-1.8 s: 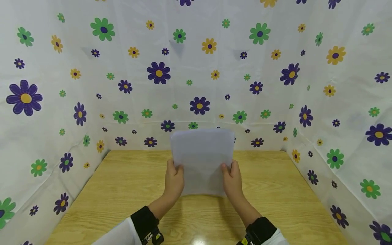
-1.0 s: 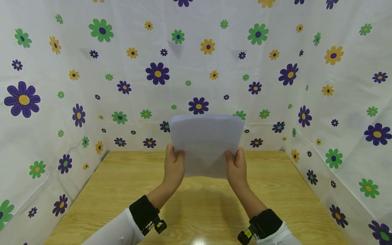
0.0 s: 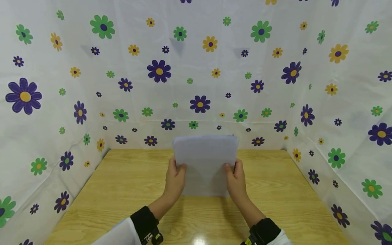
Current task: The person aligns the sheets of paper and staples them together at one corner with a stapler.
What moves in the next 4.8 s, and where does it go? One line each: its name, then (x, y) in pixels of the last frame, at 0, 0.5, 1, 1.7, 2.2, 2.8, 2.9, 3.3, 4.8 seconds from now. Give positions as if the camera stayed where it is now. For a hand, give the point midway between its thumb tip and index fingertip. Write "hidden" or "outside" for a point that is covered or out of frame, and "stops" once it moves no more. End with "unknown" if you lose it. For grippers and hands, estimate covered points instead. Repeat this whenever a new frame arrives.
stack of white paper sheets: (206, 166) (207, 159) (207, 156) (205, 165) (206, 165) (205, 181) (204, 183) (204, 190) (203, 202)
left hand: (179, 158) (179, 151) (179, 149) (178, 161) (178, 156) (177, 168) (176, 170) (175, 179) (175, 168)
right hand: (220, 159) (221, 154) (222, 151) (218, 163) (220, 159) (217, 168) (217, 170) (216, 177) (213, 166)

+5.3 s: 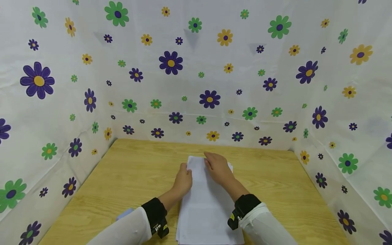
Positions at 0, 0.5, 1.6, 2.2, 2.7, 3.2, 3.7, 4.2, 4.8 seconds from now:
left hand: (184, 164) (186, 165) (185, 164) (185, 162) (186, 163) (185, 163) (180, 168) (147, 186) (129, 204)
right hand: (199, 155) (198, 158) (195, 159) (194, 159) (194, 160) (194, 160) (194, 162) (193, 164) (193, 165)

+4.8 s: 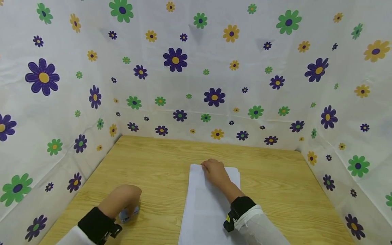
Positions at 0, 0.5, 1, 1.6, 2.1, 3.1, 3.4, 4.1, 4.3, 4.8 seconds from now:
small light blue stapler: (128, 214) (153, 193) (175, 185) (173, 182) (177, 181) (185, 179) (186, 180) stops
left hand: (132, 201) (154, 183) (170, 178) (167, 168) (170, 169) (177, 175) (179, 175) (183, 171) stops
right hand: (196, 163) (196, 163) (195, 164) (197, 164) (196, 164) (193, 170) (192, 171) (190, 172) (190, 172) (194, 169)

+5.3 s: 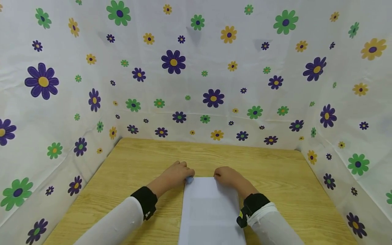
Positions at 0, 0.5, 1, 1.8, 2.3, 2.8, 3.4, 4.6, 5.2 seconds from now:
left hand: (184, 175) (185, 175) (193, 167) (201, 171) (202, 172) (203, 173) (203, 172) (204, 169) (203, 168)

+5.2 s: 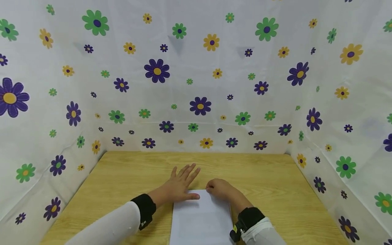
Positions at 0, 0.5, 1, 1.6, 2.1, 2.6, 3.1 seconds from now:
left hand: (193, 178) (179, 178) (173, 178) (169, 177) (170, 180) stops
right hand: (200, 186) (201, 186) (200, 186) (202, 184) (206, 181) stops

